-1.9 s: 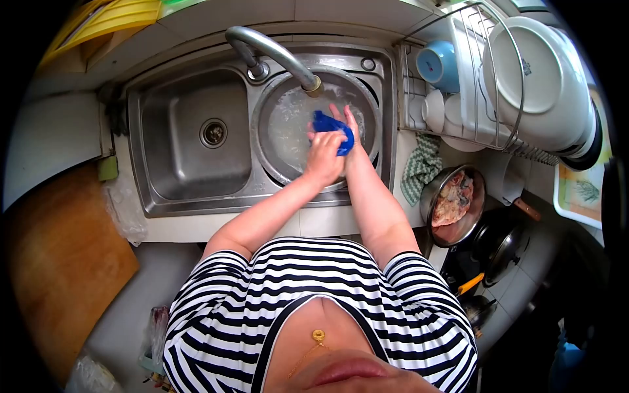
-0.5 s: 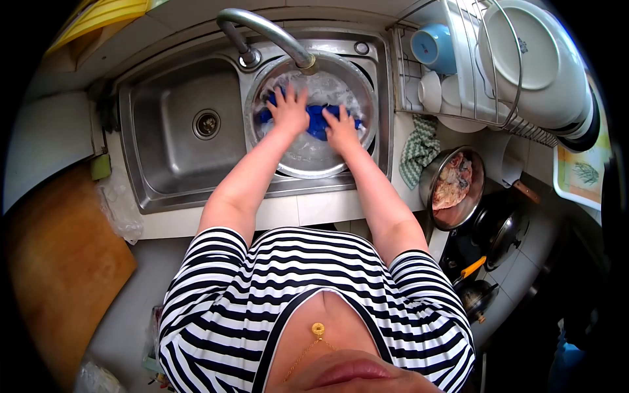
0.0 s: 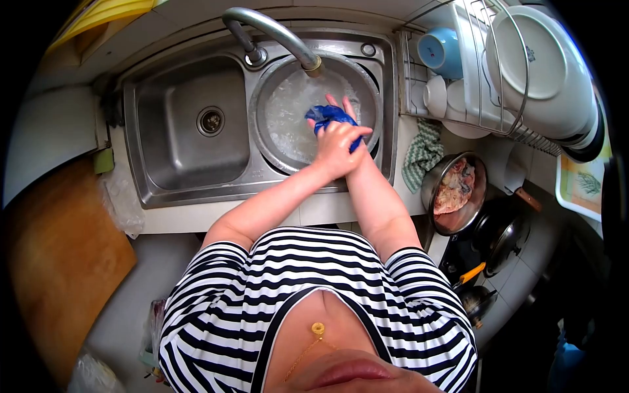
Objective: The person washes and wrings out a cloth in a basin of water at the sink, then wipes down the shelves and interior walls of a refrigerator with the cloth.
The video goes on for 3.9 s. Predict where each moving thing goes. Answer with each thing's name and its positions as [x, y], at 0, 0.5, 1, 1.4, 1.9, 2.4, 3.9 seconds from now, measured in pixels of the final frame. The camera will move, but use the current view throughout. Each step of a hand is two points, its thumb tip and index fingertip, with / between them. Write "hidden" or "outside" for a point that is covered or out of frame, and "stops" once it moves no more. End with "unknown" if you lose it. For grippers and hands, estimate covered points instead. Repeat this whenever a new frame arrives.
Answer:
blue cloth: [334, 120] [320, 108] [310, 114] [319, 107] [319, 115] [329, 115] [328, 134]
left hand: [361, 144]/[368, 131] [317, 127]/[317, 100] [303, 114]/[305, 102] [265, 84]/[266, 74] [305, 117]/[304, 98] [341, 96]/[329, 87] [332, 99]/[323, 94]
right hand: [352, 98]/[327, 95] [334, 122]/[342, 100] [332, 121]/[328, 119] [375, 93]/[366, 85] [331, 115]/[335, 100] [336, 102]/[324, 99] [343, 108]/[329, 112]

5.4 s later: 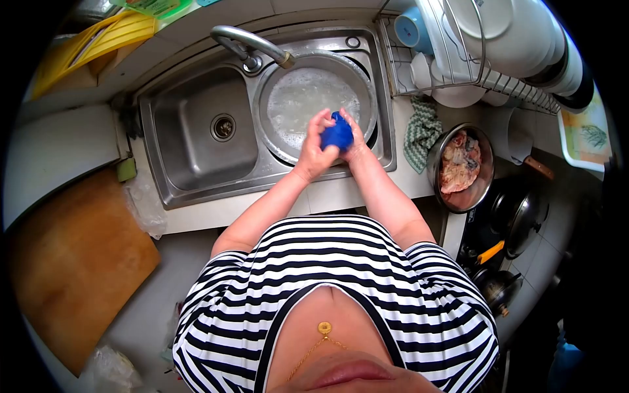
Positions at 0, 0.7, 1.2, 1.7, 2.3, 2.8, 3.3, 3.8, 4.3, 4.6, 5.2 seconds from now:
blue cloth: [337, 134] [301, 131] [305, 127] [304, 110] [367, 132] [368, 140] [351, 145] [343, 154] [363, 141] [367, 123] [369, 126]
large steel basin: [314, 108] [314, 108] [314, 108] [314, 108] [315, 109] [303, 127] [289, 138] [285, 141] [296, 136] [310, 114] [312, 115]
left hand: [332, 143]/[330, 113] [295, 114]/[317, 103] [322, 114]/[335, 103] [317, 100]/[317, 100] [271, 84]/[262, 71] [255, 94]/[252, 78] [234, 97]/[234, 82] [252, 52]/[250, 51] [234, 109]/[231, 91] [248, 109]/[243, 98] [219, 20]/[244, 26]
right hand: [343, 106]/[325, 114] [297, 130]/[290, 132] [287, 139]/[290, 134] [294, 132]/[299, 126] [352, 136]/[364, 130] [359, 150]/[364, 144] [355, 156]/[355, 161] [348, 163]/[345, 168] [359, 156]/[359, 155] [361, 140]/[371, 129] [360, 140]/[371, 132]

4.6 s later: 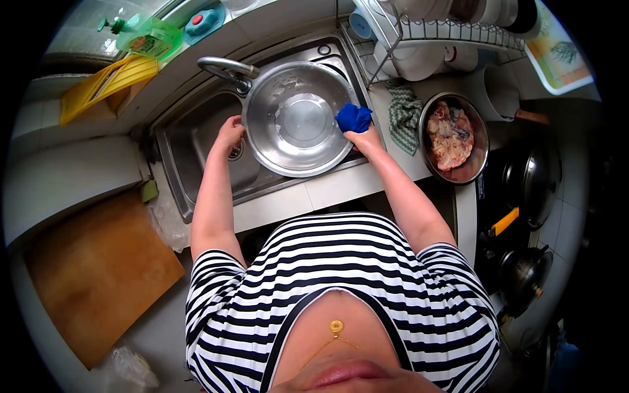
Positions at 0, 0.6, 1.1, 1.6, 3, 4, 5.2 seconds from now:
blue cloth: [354, 118] [355, 120] [353, 113] [327, 122] [344, 118] [314, 135] [302, 129]
large steel basin: [300, 119] [300, 119] [300, 119] [267, 134] [303, 117] stops
left hand: [245, 122]/[241, 115] [207, 54]/[230, 56] [254, 108]/[248, 109] [215, 144]/[208, 138] [259, 133]/[251, 125] [310, 107]/[307, 103] [293, 119]/[295, 101]
right hand: [346, 131]/[356, 120] [344, 131]/[357, 124] [343, 124]/[353, 119] [326, 135]/[333, 116] [344, 129]/[354, 111] [312, 98]/[308, 99] [304, 111]/[305, 109]

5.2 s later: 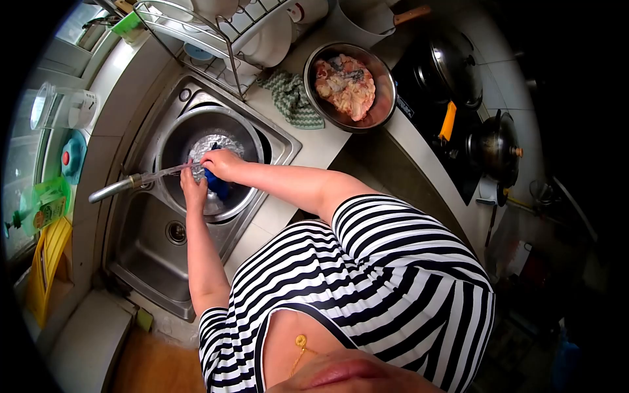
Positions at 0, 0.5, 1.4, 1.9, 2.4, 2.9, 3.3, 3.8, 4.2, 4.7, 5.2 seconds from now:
blue cloth: [215, 179] [212, 173] [219, 173] [222, 163] [219, 174] [217, 157] [225, 161] [233, 171] [223, 158] [226, 166] [220, 158]
left hand: [201, 175]/[191, 159] [206, 178]/[199, 170] [209, 189]/[205, 180] [215, 173]/[210, 164] [199, 161]/[196, 156] [225, 173]/[212, 162] [243, 166]/[239, 156] [209, 156]/[206, 156] [221, 173]/[214, 162] [206, 154]/[207, 154] [220, 169]/[209, 165]
right hand: [203, 165]/[203, 161] [221, 162]/[217, 152] [240, 162]/[227, 155] [218, 138]/[225, 142] [214, 156]/[211, 166] [220, 137]/[226, 128] [219, 147]/[218, 154] [212, 151]/[215, 159] [220, 136]/[227, 137] [215, 149]/[212, 160] [215, 139]/[224, 133]

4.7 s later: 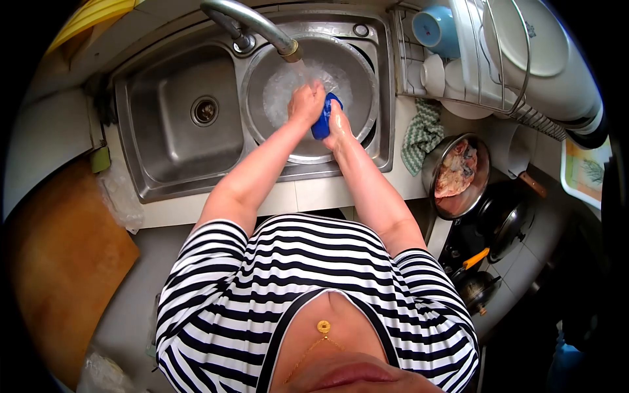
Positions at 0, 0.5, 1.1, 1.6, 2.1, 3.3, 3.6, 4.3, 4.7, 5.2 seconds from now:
blue cloth: [323, 117] [323, 104] [319, 120] [310, 98] [292, 108] [326, 96] [329, 99] [327, 88] [301, 89] [314, 101]
left hand: [325, 91]/[323, 91] [314, 112]/[308, 98] [324, 85]/[320, 82] [296, 101]/[293, 92] [287, 125]/[289, 116] [310, 101]/[305, 73] [315, 108]/[326, 100] [324, 67]/[325, 60] [206, 19]/[212, 19] [213, 48]/[225, 40]
right hand: [333, 96]/[318, 99] [345, 90]/[348, 91] [328, 96]/[315, 99] [335, 101]/[342, 86] [319, 127]/[318, 119] [336, 108]/[331, 108] [341, 82]/[309, 96] [326, 72]/[313, 71] [289, 91]/[297, 88] [307, 101]/[313, 89]

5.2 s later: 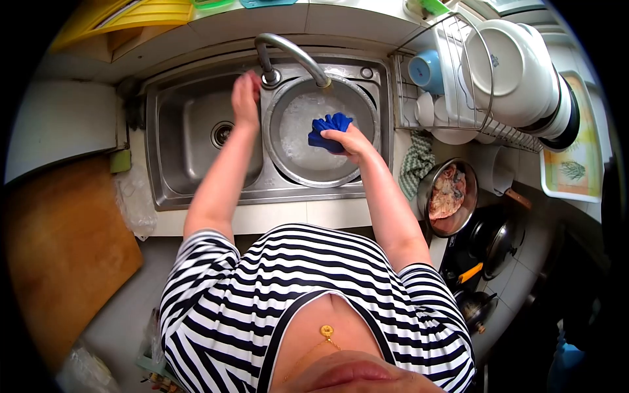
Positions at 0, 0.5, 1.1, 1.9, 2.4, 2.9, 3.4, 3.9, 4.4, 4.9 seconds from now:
blue cloth: [329, 131] [321, 138] [321, 149] [349, 175] [329, 149] [308, 126] [317, 191] [375, 337] [347, 388] outside
left hand: [252, 75]/[260, 71] [322, 125]/[328, 103] [329, 132]/[323, 131] [374, 169]/[366, 166] [362, 119]/[355, 120] [321, 124]/[300, 102] [329, 187]/[332, 158] [366, 334]/[375, 329] [362, 383]/[366, 384] [353, 392]/outside
right hand: [324, 130]/[328, 121] [320, 144]/[313, 138] [306, 156]/[314, 151] [322, 185]/[326, 180] [321, 147]/[322, 144] [305, 151]/[321, 111] [335, 200]/[326, 189] [366, 343]/[375, 332] outside/[346, 391] outside

